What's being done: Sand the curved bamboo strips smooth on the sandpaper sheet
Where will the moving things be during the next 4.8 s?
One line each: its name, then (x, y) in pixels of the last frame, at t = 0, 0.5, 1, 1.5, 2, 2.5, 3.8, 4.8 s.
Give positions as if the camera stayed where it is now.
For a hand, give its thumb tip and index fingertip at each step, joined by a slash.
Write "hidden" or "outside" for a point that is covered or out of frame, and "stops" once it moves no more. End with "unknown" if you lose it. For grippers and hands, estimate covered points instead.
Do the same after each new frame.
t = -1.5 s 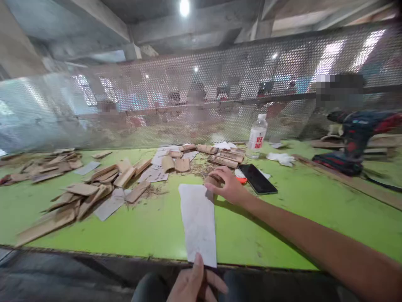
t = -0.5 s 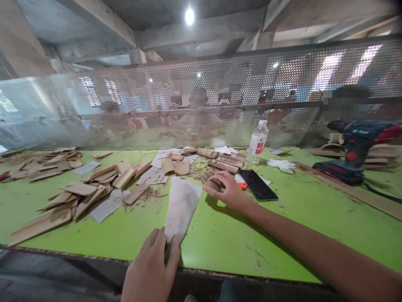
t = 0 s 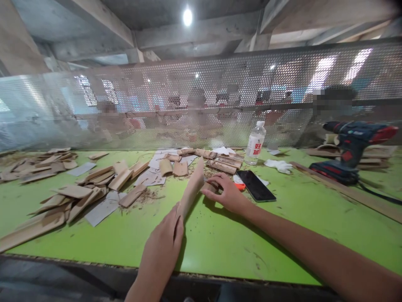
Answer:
white sandpaper sheet: (190, 193) (176, 191) (176, 197) (174, 206) (179, 203) (173, 196) (178, 201) (182, 192)
curved bamboo strip: (211, 185) (210, 187) (210, 188) (214, 182) (200, 202) (214, 204) (206, 191) (210, 168)
left hand: (180, 220)/(180, 206) (170, 222)/(170, 200) (169, 224)/(170, 202) (150, 226)/(155, 223) (167, 222)/(172, 204) (160, 218)/(175, 202) (179, 184)/(176, 181) (179, 171)/(176, 183)
right hand: (203, 191)/(205, 184) (203, 192)/(205, 185) (203, 193)/(205, 186) (209, 179)/(206, 181) (199, 204)/(195, 197) (208, 186)/(212, 196) (207, 193)/(211, 197) (205, 185)/(205, 189)

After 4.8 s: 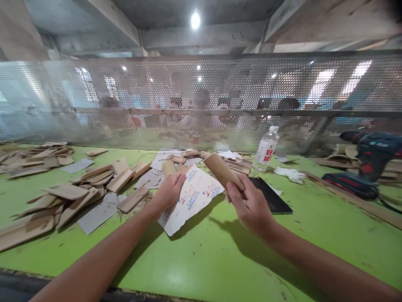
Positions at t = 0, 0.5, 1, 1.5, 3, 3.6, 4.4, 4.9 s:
white sandpaper sheet: (189, 198) (189, 197) (189, 196) (187, 197) (171, 191) (185, 209) (213, 217) (191, 229)
curved bamboo strip: (224, 174) (225, 178) (218, 183) (218, 190) (231, 168) (219, 180) (216, 193) (220, 188)
left hand: (188, 175)/(183, 187) (187, 173)/(183, 185) (187, 173)/(181, 185) (186, 172)/(181, 184) (189, 178)/(190, 179) (188, 172)/(208, 196) (201, 195)/(205, 203) (193, 200)/(192, 199)
right hand: (219, 192)/(217, 196) (216, 197)/(218, 203) (222, 192)/(225, 200) (219, 194)/(228, 205) (230, 184)/(227, 197) (221, 189)/(214, 189) (216, 200)/(209, 190) (224, 184)/(229, 199)

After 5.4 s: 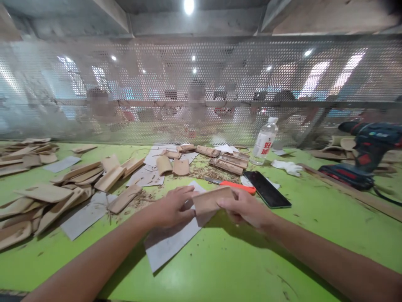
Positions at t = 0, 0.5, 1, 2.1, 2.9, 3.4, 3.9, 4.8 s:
white sandpaper sheet: (178, 230) (186, 238) (193, 242) (187, 246) stops
curved bamboo strip: (213, 201) (212, 206) (211, 201) (209, 209) (208, 214) (211, 214) (215, 208) (208, 207)
left hand: (197, 213)/(201, 198) (196, 214)/(200, 201) (194, 197)/(200, 192) (199, 248)/(197, 194) (199, 250)/(199, 199) (197, 252)/(200, 200) unknown
right hand: (214, 203)/(222, 204) (216, 210)/(207, 201) (215, 203)/(208, 197) (210, 211)/(207, 210) (205, 224)/(208, 226) (212, 210)/(216, 226) (212, 207)/(211, 205) (214, 213)/(204, 208)

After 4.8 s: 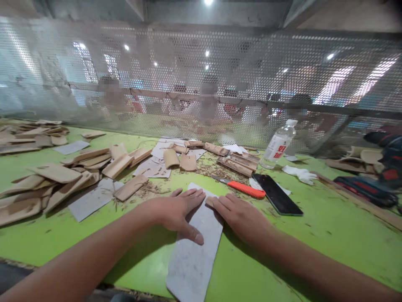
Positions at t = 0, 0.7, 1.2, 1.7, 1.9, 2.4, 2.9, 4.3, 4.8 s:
white sandpaper sheet: (197, 242) (197, 242) (197, 242) (197, 242) (197, 242) (197, 242) (185, 241) stops
curved bamboo strip: (214, 204) (231, 194) (231, 203) (224, 209) (222, 209) (214, 198) (216, 204) (254, 205) (217, 213)
left hand: (205, 247)/(203, 193) (202, 249)/(203, 193) (203, 249)/(204, 194) (202, 248)/(209, 198) (203, 249)/(207, 197) (206, 247)/(204, 194) (212, 238)/(206, 194) (211, 238)/(207, 193) (210, 244)/(206, 194)
right hand: (220, 211)/(210, 205) (229, 195)/(226, 193) (227, 194)/(224, 199) (220, 212)/(214, 206) (220, 214)/(211, 207) (228, 202)/(218, 197) (225, 207)/(217, 204) (240, 190)/(257, 222) (216, 212)/(206, 204)

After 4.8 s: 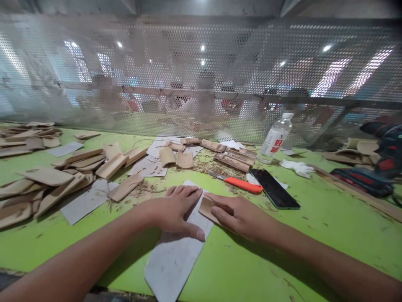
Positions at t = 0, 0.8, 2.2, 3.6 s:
white sandpaper sheet: (181, 240) (181, 240) (189, 238) (194, 236)
curved bamboo strip: (214, 211) (220, 206) (221, 198) (227, 201)
left hand: (206, 242)/(203, 191) (206, 243)/(203, 191) (209, 230)/(206, 194) (217, 195)/(202, 205)
right hand: (212, 209)/(202, 202) (217, 206)/(209, 204) (219, 201)/(222, 199) (219, 206)/(231, 221)

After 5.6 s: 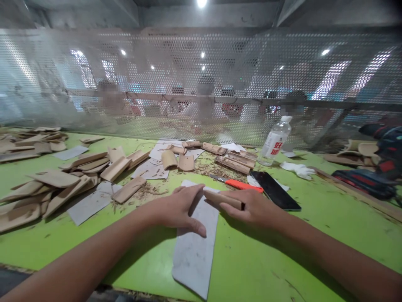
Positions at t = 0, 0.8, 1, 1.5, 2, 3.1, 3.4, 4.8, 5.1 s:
curved bamboo strip: (223, 200) (218, 201) (237, 185) (224, 193) (224, 192) (220, 188) (229, 193) (224, 204) (220, 195)
left hand: (208, 236)/(205, 190) (207, 238)/(201, 186) (208, 239)/(201, 185) (208, 238)/(200, 184) (207, 238)/(199, 184) (216, 225)/(205, 169) (221, 201)/(218, 188) (215, 193)/(201, 205) (210, 190)/(205, 198)
right hand: (222, 206)/(220, 208) (224, 196)/(233, 209) (239, 175)/(256, 197) (226, 187)/(232, 207) (219, 199)/(234, 212) (223, 183)/(232, 201) (228, 185)/(229, 202) (224, 186)/(212, 215) (227, 190)/(220, 204)

